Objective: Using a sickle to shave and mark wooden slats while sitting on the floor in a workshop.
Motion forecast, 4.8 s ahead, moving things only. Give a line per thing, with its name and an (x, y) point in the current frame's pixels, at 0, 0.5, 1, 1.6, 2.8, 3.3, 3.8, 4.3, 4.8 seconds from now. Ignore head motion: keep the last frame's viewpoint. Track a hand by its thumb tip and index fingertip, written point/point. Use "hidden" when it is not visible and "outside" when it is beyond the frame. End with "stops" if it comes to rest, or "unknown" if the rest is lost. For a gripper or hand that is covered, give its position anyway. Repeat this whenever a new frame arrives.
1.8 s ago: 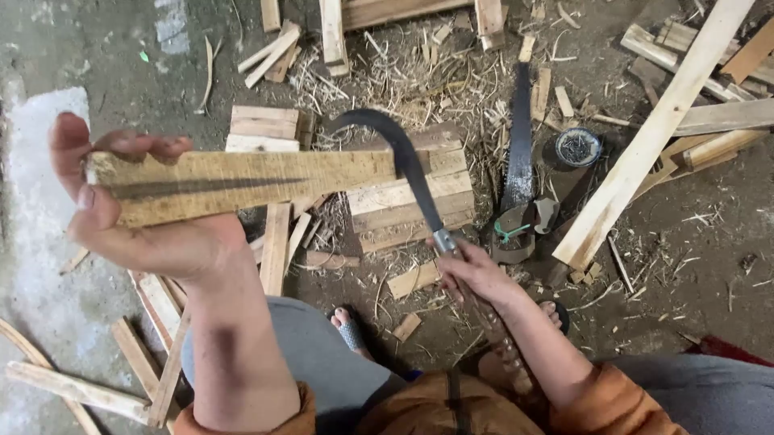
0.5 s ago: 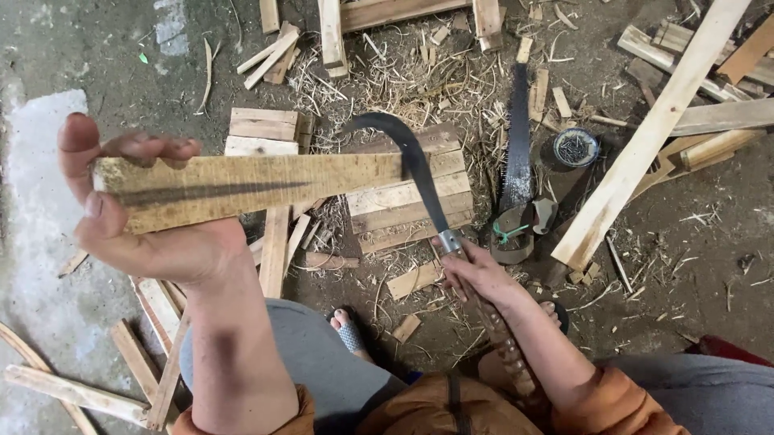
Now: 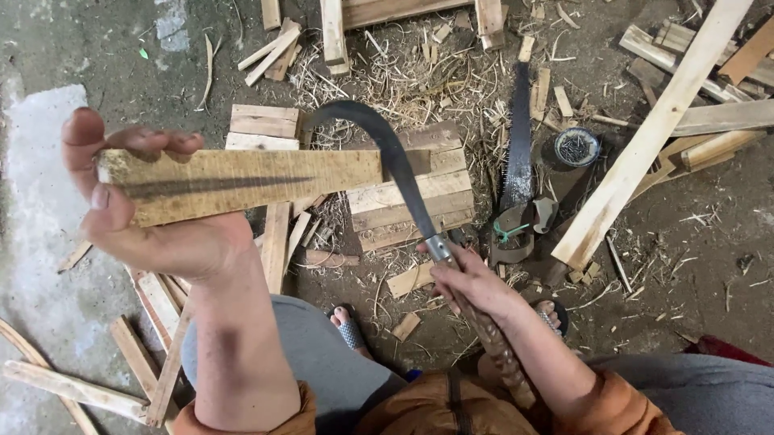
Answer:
sickle with wooden handle: (435, 242) (420, 259) (422, 268) (414, 293) (427, 254) (417, 265) (434, 246) (412, 274) (416, 281)
left hand: (111, 193)/(81, 114) (97, 192)/(98, 153) (123, 189)/(94, 104) (147, 186)/(104, 89) (84, 186)/(69, 139) (37, 202)/(72, 160) (23, 193)/(38, 156) (37, 196)/(20, 152) (31, 228)/(57, 154)
right hand: (431, 272)/(416, 246) (418, 289)/(400, 261) (421, 298)/(417, 287) (419, 331)/(408, 265) (425, 282)/(425, 240) (417, 296)/(417, 247) (428, 274)/(435, 234) (410, 310)/(406, 263) (421, 310)/(430, 254)

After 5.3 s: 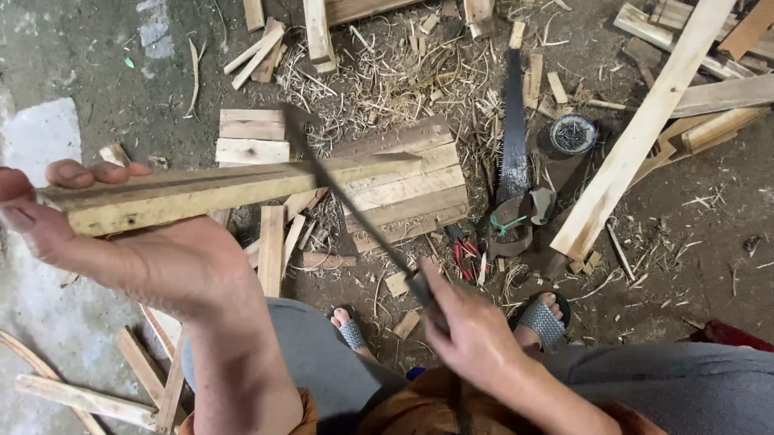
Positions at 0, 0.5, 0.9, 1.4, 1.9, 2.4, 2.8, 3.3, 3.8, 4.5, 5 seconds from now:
sickle with wooden handle: (416, 283) (406, 299) (409, 287) (423, 262) (430, 237) (432, 230) (435, 231) (438, 227) (430, 229) (432, 224) (440, 217)
wooden slat with dark streak: (242, 185) (237, 183) (235, 178) (233, 174) (231, 171) (231, 170) (229, 174) (228, 173) (229, 173) (231, 178) (224, 174)
left hand: (22, 238)/(6, 173) (20, 218)/(6, 162) (21, 209)/(2, 154) (13, 197)/(1, 145) outside/(25, 159) outside/(25, 165) outside/(21, 170) outside/(23, 175) outside/(32, 166) (68, 176)/(33, 146) (46, 164)/(34, 149)
right hand: (430, 311)/(429, 250) (421, 335)/(414, 267) (423, 321)/(419, 260) (430, 290)/(427, 232) (432, 265)/(438, 217) (435, 259)/(442, 213) (440, 256)/(443, 213) (442, 254)/(445, 208) (433, 253)/(436, 209) (435, 250)/(439, 207) (445, 237)/(442, 201)

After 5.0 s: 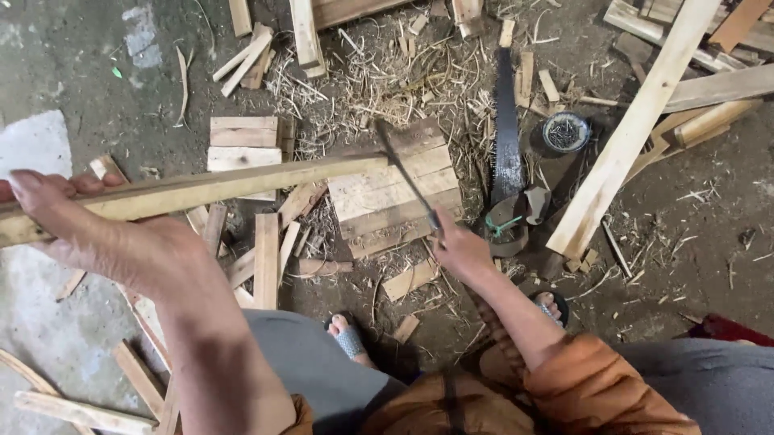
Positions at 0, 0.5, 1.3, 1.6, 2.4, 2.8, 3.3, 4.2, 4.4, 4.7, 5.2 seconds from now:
sickle with wooden handle: (433, 220) (375, 261) (391, 253) (407, 242) (417, 230) (418, 230) (420, 226) (432, 212) (430, 217) (410, 234) (482, 197)
wooden slat with dark streak: (212, 187) (210, 188) (209, 190) (210, 193) (203, 192) (203, 191) (207, 188) (192, 180) (190, 183) (207, 173) (200, 189)
left hand: (28, 187)/(17, 171) (46, 199)/outside (44, 198)/(19, 168) (52, 199)/(21, 173) (36, 213)/(30, 166) (47, 201)/(17, 165) (37, 192)/(16, 168) outside outside outside unknown
right hand: (438, 239)/(434, 203) (385, 290)/(377, 231) (401, 279)/(398, 223) (413, 273)/(415, 216) (424, 258)/(425, 213) (424, 258)/(425, 213) (424, 250)/(427, 206) (436, 247)/(441, 198) (433, 243)/(440, 192) (416, 269)/(418, 200) (477, 226)/(491, 178)

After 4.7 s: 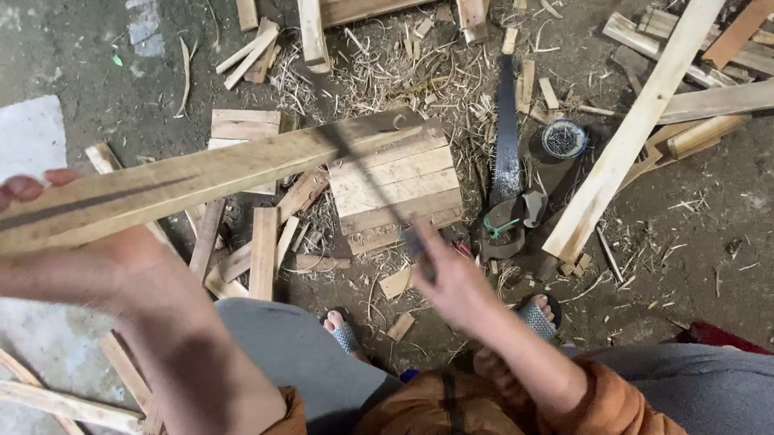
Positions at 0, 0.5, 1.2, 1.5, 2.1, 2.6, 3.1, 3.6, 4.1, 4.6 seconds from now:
sickle with wooden handle: (410, 239) (481, 204) (418, 231) (392, 265) (370, 300) (372, 304) (375, 293) (386, 279) (402, 273) (385, 307)
wooden slat with dark streak: (212, 173) (204, 189) (193, 216) (197, 216) (206, 219) (207, 219) (211, 213) (213, 218) stops
right hand: (416, 274)/(419, 205) (476, 233)/(490, 186) (419, 263)/(419, 210) (392, 301)/(393, 236) (380, 339)/(366, 267) (382, 337)/(372, 266) (383, 332)/(371, 264) (389, 312)/(388, 256) (401, 303)/(400, 253) (395, 340)/(384, 276)

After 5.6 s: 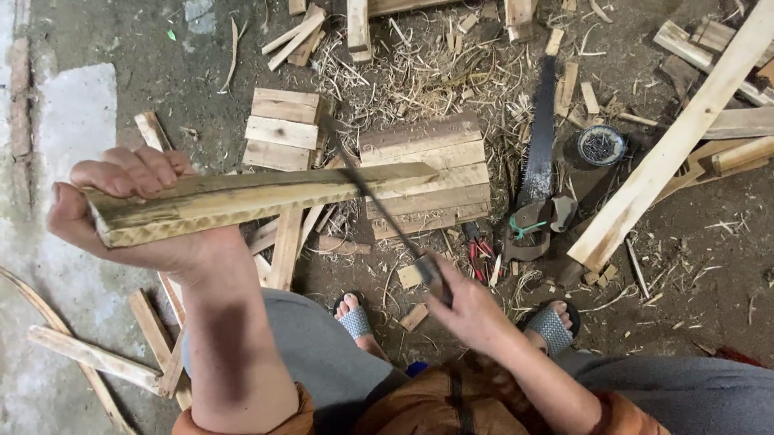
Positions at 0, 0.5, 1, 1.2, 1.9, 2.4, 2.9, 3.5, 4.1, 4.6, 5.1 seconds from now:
sickle with wooden handle: (427, 268) (447, 250) (409, 300) (423, 277) (443, 270) (429, 292) (470, 231) (525, 210) (505, 218) (495, 212) (495, 218)
wooden slat with dark streak: (266, 196) (254, 181) (281, 180) (288, 178) (298, 175) (306, 177) (299, 163) (205, 141) (182, 324) (238, 273) (238, 273)
left hand: (56, 200)/(121, 203) (16, 201)/(40, 152) (123, 180)/(57, 156) (122, 175)/(94, 157) (149, 172)/(69, 93) (180, 180)/(71, 95) (155, 191)/(143, 118) (120, 143)/(148, 109) (199, 359)/(204, 345) (264, 296)/(280, 285) (256, 282)/(256, 281)
right hand: (424, 299)/(424, 251) (441, 277)/(448, 240) (416, 335)/(406, 268) (426, 309)/(424, 256) (440, 300)/(440, 255) (433, 325)/(427, 272) (464, 261)/(470, 250) (521, 245)/(524, 233) (506, 250)/(507, 240) (496, 241)/(496, 232) (498, 250)/(503, 227)

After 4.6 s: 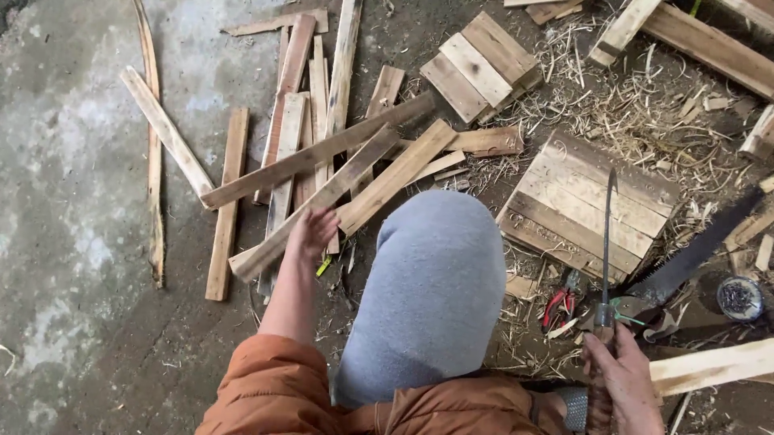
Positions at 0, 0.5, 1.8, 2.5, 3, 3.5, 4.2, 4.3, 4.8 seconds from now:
sickle with wooden handle: (605, 315) (590, 316) (584, 312) (589, 313) (580, 315) (581, 317) (579, 314) (594, 318) (653, 336)
long dark brown slat: (317, 151) (317, 151) (317, 151) (317, 151) (346, 148) (380, 169) (380, 169) (380, 169) hidden
pale grey-faced slat: (283, 175) (283, 175) (289, 163) (324, 175) (320, 176) (320, 176) (320, 176) (320, 176) hidden
short tan slat: hidden (304, 131) (304, 131) (304, 131) (304, 131) (297, 143) (306, 85) (362, 60) (758, 182)
left hand: (305, 210)/(323, 210) (304, 191)/(301, 190) (304, 237)/(290, 238) (324, 232)/(320, 225) (297, 193)/(281, 191) (300, 214)/(296, 220) (235, 99)/(235, 93) (251, 54)/(245, 30) (707, 113)/(721, 90)
right hand: (588, 340)/(588, 331) (576, 346)/(587, 327) (571, 342)/(577, 333) (576, 341)/(581, 332) (569, 344)/(575, 337) (567, 345)/(573, 339) (568, 348)/(572, 331) (582, 350)/(583, 334) (654, 371)/(643, 333)

